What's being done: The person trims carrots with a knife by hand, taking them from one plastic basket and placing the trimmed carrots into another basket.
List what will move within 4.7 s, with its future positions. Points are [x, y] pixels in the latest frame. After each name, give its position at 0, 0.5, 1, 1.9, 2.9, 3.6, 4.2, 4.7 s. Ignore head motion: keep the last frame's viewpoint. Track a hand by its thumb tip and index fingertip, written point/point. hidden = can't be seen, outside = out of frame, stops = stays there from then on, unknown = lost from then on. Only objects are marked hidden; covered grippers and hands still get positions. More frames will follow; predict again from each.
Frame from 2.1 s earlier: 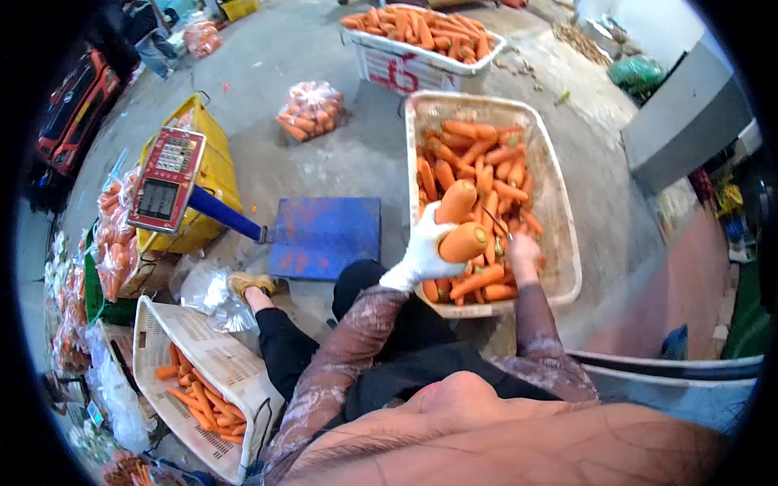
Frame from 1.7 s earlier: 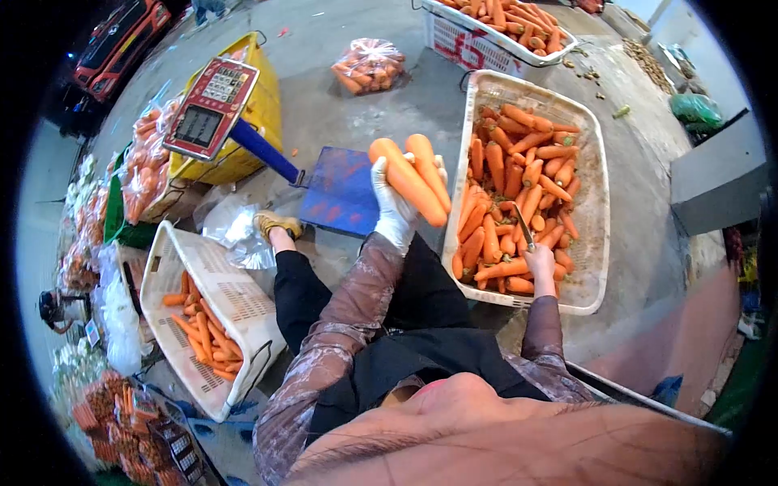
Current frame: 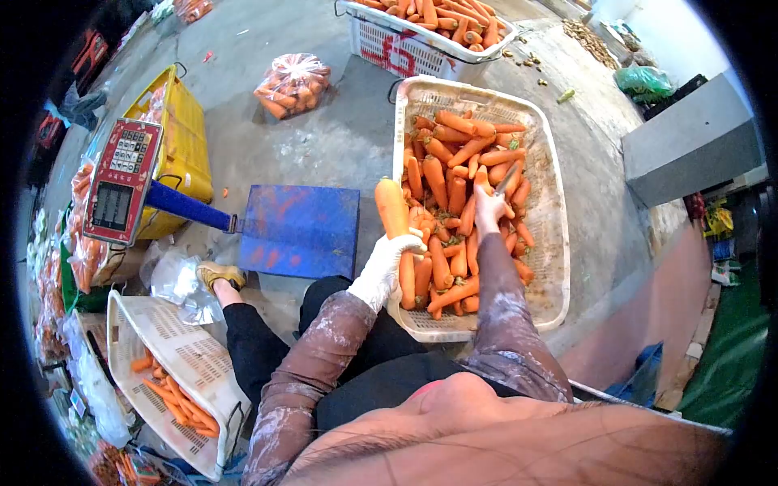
small knife: [504, 182] [515, 223] [489, 255] [504, 245] hidden hidden [449, 300] [483, 259]
long carrot: [397, 237] [445, 247] [426, 250] [191, 330] hidden hidden hidden hidden
carrot: [483, 185] [477, 256] [446, 232] [188, 353] hidden hidden hidden hidden
pair of carrots: hidden hidden hidden hidden hidden [468, 295] [440, 263] [437, 250]
left hand: [417, 239]/[417, 234] [449, 282]/[453, 246] [424, 271]/[413, 226] [198, 335]/[200, 303] [438, 251]/[439, 249] [459, 299]/[479, 289] [435, 252]/[454, 244] [447, 281]/[446, 253]
right hand: [477, 185]/[489, 189] [503, 248]/[496, 256] [493, 251]/[502, 259] [503, 265]/[509, 269] [451, 248]/[452, 254] [477, 286]/[463, 289] [432, 322]/[437, 319] [502, 270]/[509, 279]

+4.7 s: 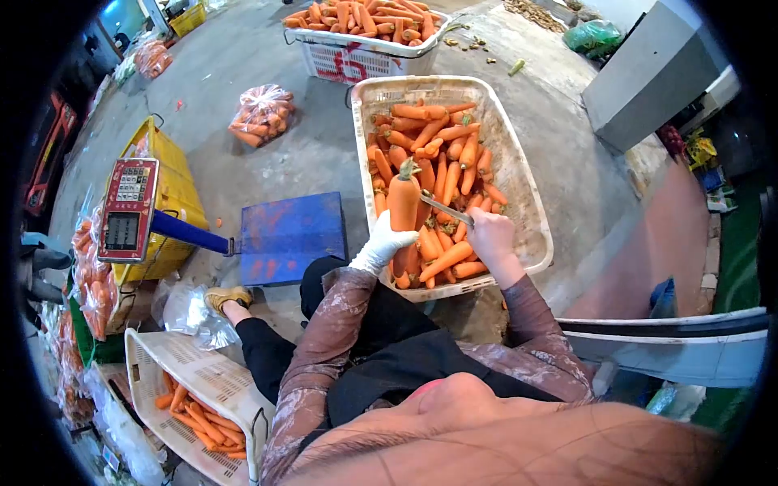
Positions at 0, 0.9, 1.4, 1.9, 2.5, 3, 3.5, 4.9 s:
small knife: [449, 210] [439, 210] [436, 197] [451, 211] [412, 225] [408, 217] [410, 220] [438, 199]
pair of carrots: [404, 209] [401, 215] [411, 218] [314, 245] hidden hidden hidden hidden
left hand: [418, 232]/[413, 211] [415, 235]/[413, 213] [421, 238]/[417, 215] [312, 243]/[325, 220] [177, 328]/[184, 313] [378, 218]/[383, 220] [384, 219]/[389, 225] [375, 212]/[380, 206]
right hand: [469, 216]/[477, 223] [454, 210]/[463, 220] [454, 190]/[462, 199] [460, 230]/[468, 228] [408, 248]/[428, 231] [406, 241]/[412, 232] [412, 244]/[420, 244] [429, 232]/[438, 230]

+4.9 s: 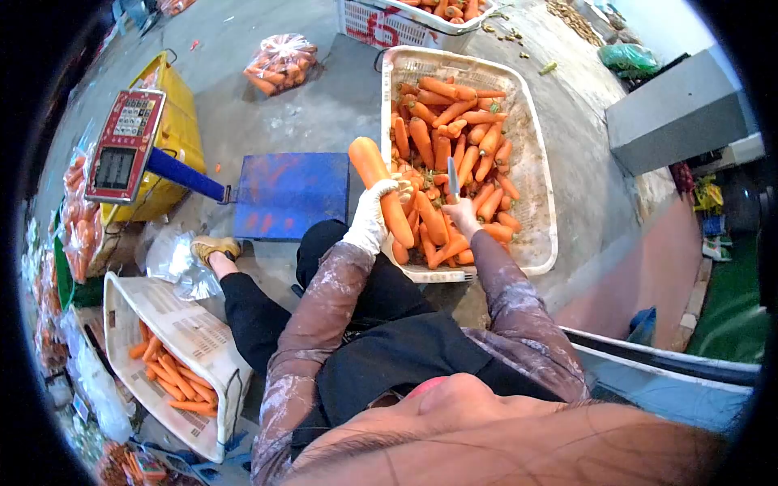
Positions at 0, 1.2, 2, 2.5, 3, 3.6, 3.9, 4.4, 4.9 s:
small knife: [452, 180] [482, 200] [453, 195] [425, 253] [503, 216] [445, 212] [469, 188] [475, 243] [464, 201]
long thick carrot: [381, 188] [393, 199] [335, 241] [144, 356] hidden hidden hidden hidden hidden
carrot: [430, 219] [423, 193] [367, 245] hidden hidden hidden hidden hidden hidden
long thick carrot: hidden hidden hidden hidden [447, 231] [413, 209] [436, 215] [427, 232] [437, 227]
carrot: hidden hidden hidden hidden hidden hidden [467, 230] [449, 223] [459, 221]
left hand: [394, 182]/[400, 177] [404, 207]/[410, 182] [337, 246]/[358, 234] [131, 342]/[132, 322] [449, 203]/[455, 205] [429, 211]/[421, 189] [443, 228]/[440, 191] [433, 227]/[444, 211] [451, 247]/[445, 210]
right hand: [437, 211]/[446, 211] [480, 197]/[490, 200] [469, 219]/[474, 216] [455, 259]/[448, 246] [472, 228]/[467, 210] [439, 237]/[449, 233] [465, 215]/[464, 222] [461, 245]/[468, 243] [495, 206]/[505, 210]

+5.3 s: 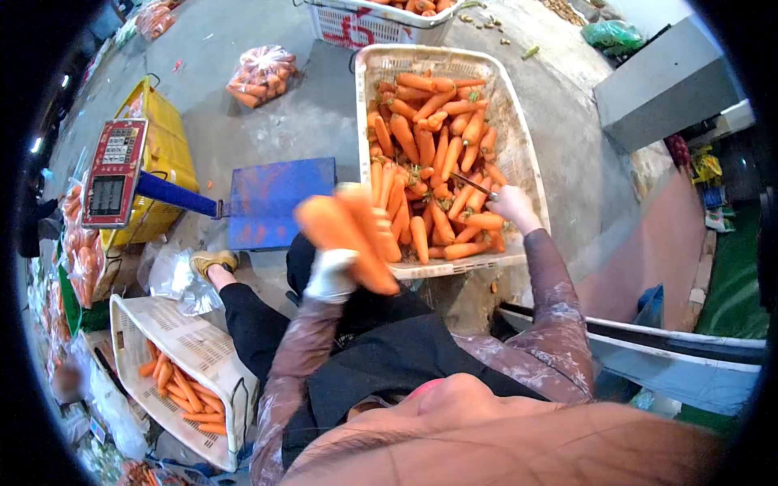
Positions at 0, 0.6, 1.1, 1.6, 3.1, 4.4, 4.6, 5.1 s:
small knife: [473, 185] [424, 202] [444, 160] [417, 166] [406, 188] [471, 169] [425, 176] [407, 170]
long carrot: hidden hidden [382, 213] [369, 205] [175, 316] hidden hidden hidden
carrot: hidden hidden hidden [397, 191] [180, 289] hidden hidden hidden
pair of carrots: hidden hidden hidden hidden hidden [313, 201] [160, 300] hidden
left hand: [343, 255]/[357, 207] [162, 289]/[172, 270] [388, 183]/[392, 187] [369, 179]/[370, 183] [164, 308]/[172, 285] [306, 213]/[327, 183] [140, 301]/[153, 275] [219, 244]/[241, 225]
right hand: [488, 205]/[498, 201] [410, 223]/[416, 228] [424, 186]/[429, 190] [394, 180]/[402, 185] [401, 212]/[412, 216] [459, 198]/[462, 203] [423, 208]/[431, 212] [402, 199]/[411, 193]

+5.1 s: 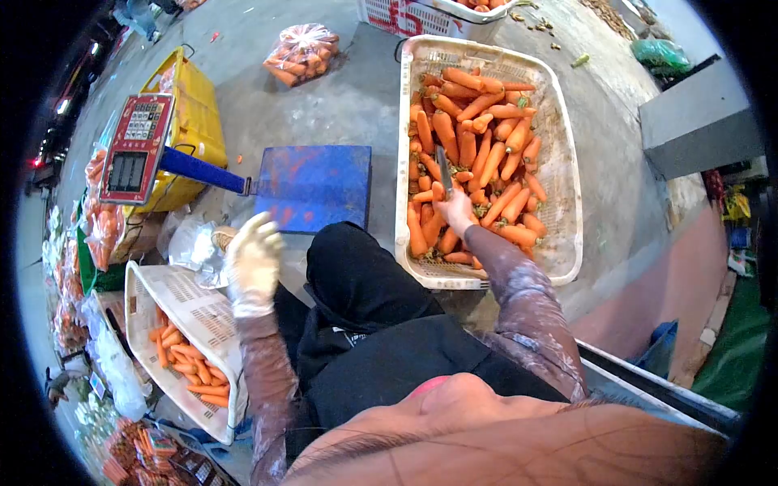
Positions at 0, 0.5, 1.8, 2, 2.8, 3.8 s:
small knife: [445, 171] [504, 263] [433, 194] [424, 204] [429, 193] [491, 184]
pair of carrots: hidden [444, 207] [210, 265] [169, 332] hidden hidden
left hand: [241, 237]/[265, 218] [453, 232]/[460, 201] [208, 255]/[216, 246] [179, 321]/[161, 328] [360, 183]/[356, 163] [434, 214]/[437, 182]
right hand: [437, 200]/[446, 196] [479, 246]/[477, 237] [440, 223]/[449, 221] [418, 231]/[428, 232] [422, 220]/[426, 215] [461, 209]/[459, 198]

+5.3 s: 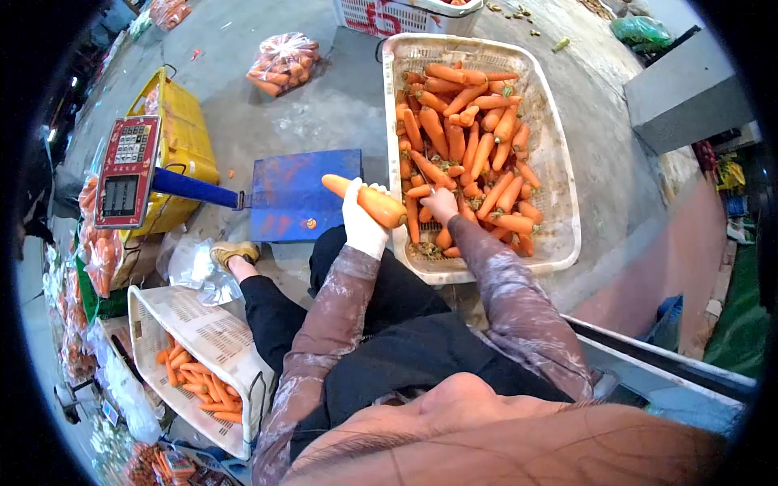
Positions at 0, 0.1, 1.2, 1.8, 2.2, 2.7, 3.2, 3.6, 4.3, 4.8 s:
small knife: hidden hidden hidden [458, 169] [492, 179] [483, 186] [467, 182] [532, 165] [512, 152] [476, 165]
tapered carrot: [366, 200] [358, 200] [369, 196] [392, 196] [420, 213] [424, 230] [430, 226] [329, 246] hidden hidden
carrot: hidden hidden hidden hidden [470, 187] [443, 189] [450, 189] [334, 205] hidden hidden
long carrot: hidden hidden hidden hidden hidden hidden hidden [500, 204] [447, 166] [398, 180]
left hand: [358, 178]/[365, 188] [351, 178]/[357, 186] [367, 182]/[372, 183] [405, 189]/[400, 182] [441, 221]/[437, 182] [444, 235]/[440, 203] [449, 229]/[446, 220] [302, 235]/[327, 205] [370, 181]/[394, 174] [363, 135]/[379, 138]
right hand: [421, 197]/[430, 199] [424, 190]/[433, 199] [441, 184]/[461, 179] [463, 182]/[472, 177] [493, 179]/[495, 172] [492, 183]/[503, 172] [492, 184]/[496, 174] [511, 184]/[519, 178] [477, 156]/[475, 145] [460, 177]/[479, 180]

